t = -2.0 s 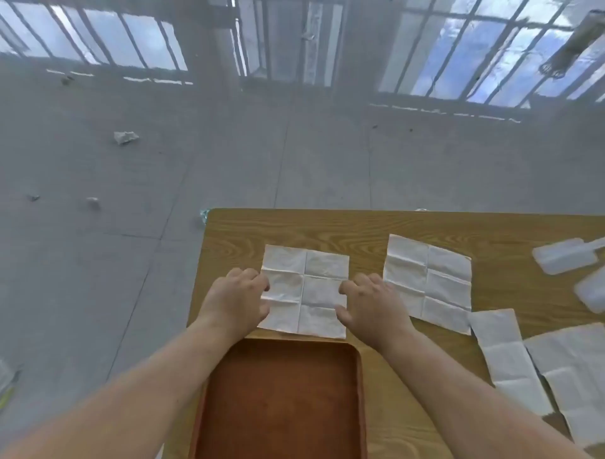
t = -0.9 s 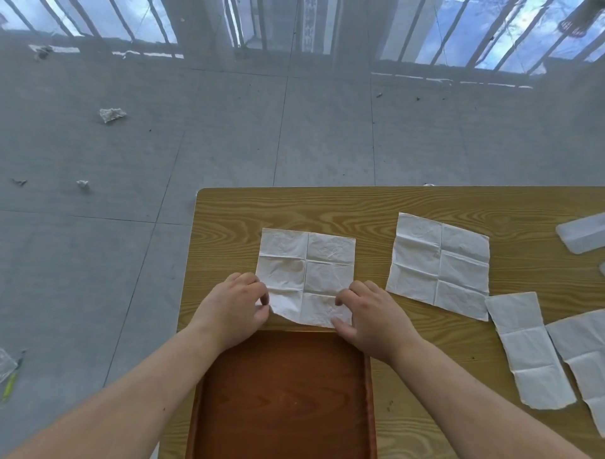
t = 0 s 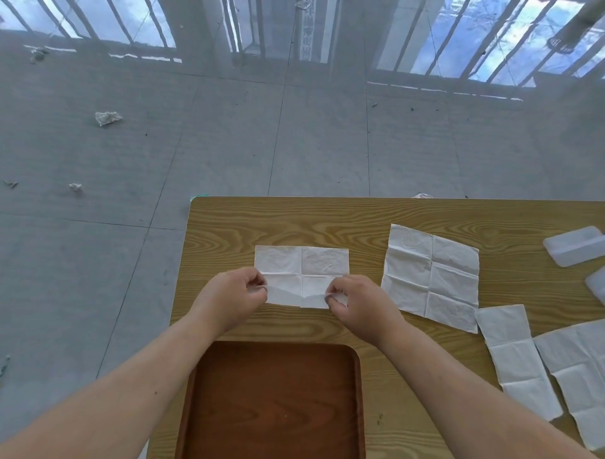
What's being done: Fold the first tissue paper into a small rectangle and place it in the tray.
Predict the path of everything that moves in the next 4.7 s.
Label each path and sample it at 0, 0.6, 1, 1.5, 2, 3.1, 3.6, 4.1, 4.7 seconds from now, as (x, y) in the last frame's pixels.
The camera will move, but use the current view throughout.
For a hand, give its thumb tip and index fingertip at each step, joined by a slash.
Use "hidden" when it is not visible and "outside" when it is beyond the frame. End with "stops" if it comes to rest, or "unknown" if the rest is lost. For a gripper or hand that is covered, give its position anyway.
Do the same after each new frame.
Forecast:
white tissue paper: (302, 277) (300, 264) (302, 261) (301, 265) (303, 275) (300, 274) (304, 273) (301, 276) (299, 267)
left hand: (262, 289)/(263, 293) (265, 256)/(266, 261) (263, 250)/(261, 258) (265, 246)/(242, 276) (271, 296)/(255, 296) (284, 315)/(279, 284) (286, 298)/(297, 277) (287, 295)/(288, 290) (272, 262)/(265, 263)
right hand: (329, 296)/(326, 299) (329, 260)/(335, 258) (342, 245)/(339, 237) (342, 238)/(353, 249) (341, 280)/(349, 281) (328, 295)/(328, 294) (325, 292)/(325, 284) (328, 298)/(322, 292) (327, 255)/(331, 252)

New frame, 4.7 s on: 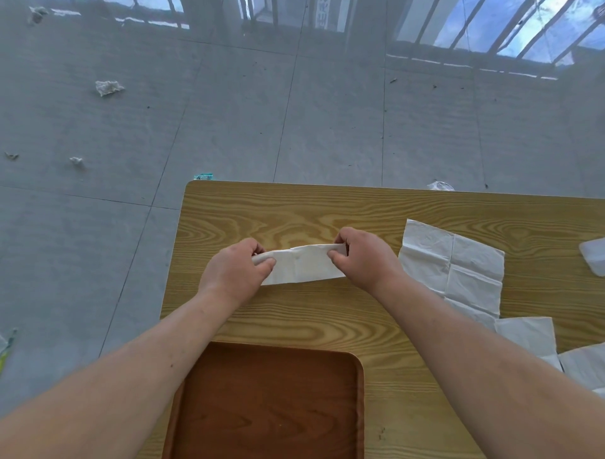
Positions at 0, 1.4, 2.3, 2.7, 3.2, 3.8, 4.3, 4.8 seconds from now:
white tissue paper: (301, 264) (299, 269) (300, 274) (303, 278) (296, 277) (299, 262) (301, 265) (306, 267)
left hand: (271, 258)/(264, 259) (288, 264)/(281, 266) (299, 263)/(279, 259) (300, 267)/(293, 239) (296, 259)/(294, 262) (295, 263)/(283, 255) (290, 255)/(294, 261) (300, 270)/(295, 275)
right hand: (333, 252)/(337, 249) (314, 276)/(315, 284) (312, 271)/(313, 248) (317, 270)/(320, 232) (309, 259)/(308, 248) (307, 265)/(300, 256) (310, 264)/(295, 265) (322, 255)/(298, 262)

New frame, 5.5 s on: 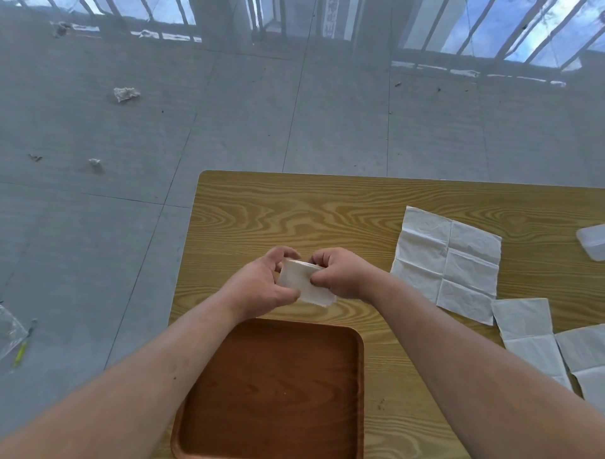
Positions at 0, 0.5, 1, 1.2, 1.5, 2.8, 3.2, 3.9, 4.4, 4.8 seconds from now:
white tissue paper: (304, 283) (313, 261) (311, 258) (311, 258) (311, 259) (317, 244) (313, 246) (305, 251) (302, 248) (303, 257)
left hand: (298, 294)/(302, 258) (300, 275)/(296, 253) (294, 271)/(289, 260) (293, 267)/(291, 254) (300, 265)/(290, 263) (308, 255)/(311, 258) (302, 245)/(309, 250) (300, 246)/(299, 249) (295, 244)/(293, 244) (295, 256)/(269, 209)
right hand: (317, 281)/(308, 281) (317, 258)/(317, 249) (316, 251)/(317, 239) (314, 250)/(317, 237) (312, 251)/(314, 236) (322, 257)/(317, 259) (318, 260)/(315, 258) (314, 257)/(305, 262) (312, 260)/(319, 261) (316, 265)/(318, 244)

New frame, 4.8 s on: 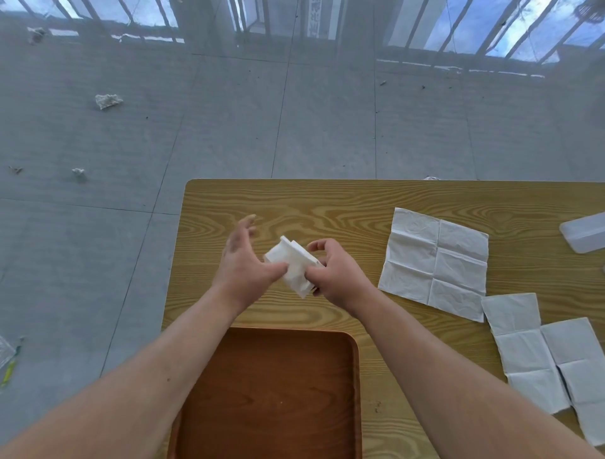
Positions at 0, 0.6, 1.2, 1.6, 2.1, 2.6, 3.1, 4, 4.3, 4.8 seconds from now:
white tissue paper: (293, 264) (296, 272) (290, 282) (292, 276) (264, 296) (216, 359) (212, 363) stops
left hand: (285, 264)/(257, 217) (289, 279)/(279, 282) (286, 252)/(286, 261) (283, 248)/(286, 260) (255, 287)/(253, 293) (199, 349)/(186, 366) (195, 351)/(179, 368) (203, 385)/(193, 323) (203, 388)/(193, 324) (200, 386)/(193, 333)
right hand: (307, 272)/(307, 250) (310, 267)/(310, 263) (292, 265)/(297, 271) (296, 262)/(294, 268) (273, 299)/(275, 301) (229, 357)/(232, 364) (224, 357)/(232, 368) (212, 386)/(222, 329) (215, 391)/(225, 327) (211, 391)/(227, 335)

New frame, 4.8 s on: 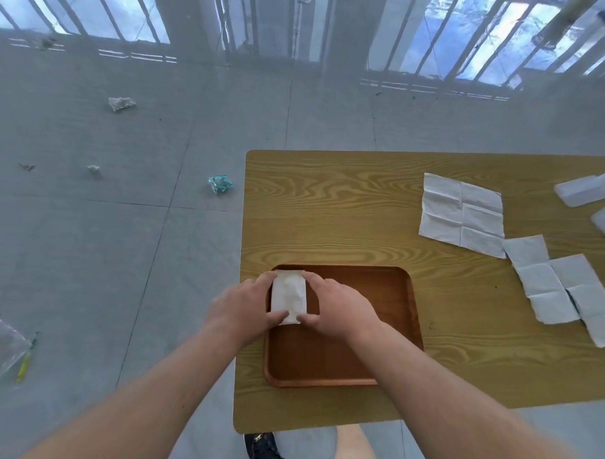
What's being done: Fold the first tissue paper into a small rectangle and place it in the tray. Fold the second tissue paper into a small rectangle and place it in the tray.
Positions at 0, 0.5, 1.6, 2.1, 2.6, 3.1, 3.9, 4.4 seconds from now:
white tissue paper: (288, 296) (282, 272) stops
white tissue paper: (462, 214) (462, 214) (465, 214) (411, 214) (412, 212) (411, 209) (413, 206) (407, 203)
left hand: (289, 307)/(275, 268) (398, 255)/(389, 227) (431, 206)/(428, 208) (373, 210)/(371, 211) (399, 228)/(392, 220) (415, 250)/(401, 226) (398, 208)/(392, 215) (393, 222)/(393, 219)
right hand: (299, 311)/(305, 267) (416, 257)/(419, 235) (501, 217)/(501, 215) (446, 242)/(439, 232) (444, 237)/(440, 231) (440, 237)/(437, 237) (445, 215)/(447, 219) (441, 221)/(439, 216)

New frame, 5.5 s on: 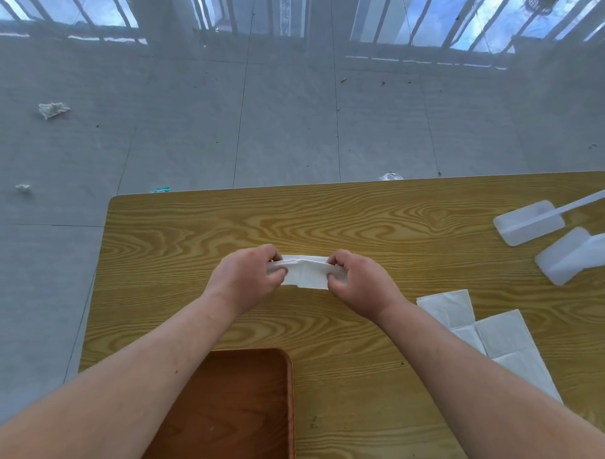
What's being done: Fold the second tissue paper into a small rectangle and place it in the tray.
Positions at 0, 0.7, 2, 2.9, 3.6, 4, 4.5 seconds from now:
white tissue paper: (304, 272) (304, 266) (303, 269) (301, 254) (282, 268) (288, 273) (251, 275)
left hand: (282, 269)/(278, 268) (285, 280)/(281, 265) (295, 260)/(270, 248) (288, 267)/(280, 268) (263, 260)/(271, 257) (270, 263)/(284, 266) (237, 279)/(230, 276)
right hand: (333, 278)/(331, 275) (332, 277)/(335, 263) (313, 269)/(305, 270) (310, 262)/(307, 270) (292, 284)/(295, 280) (292, 275)/(288, 271) (265, 286)/(273, 277)

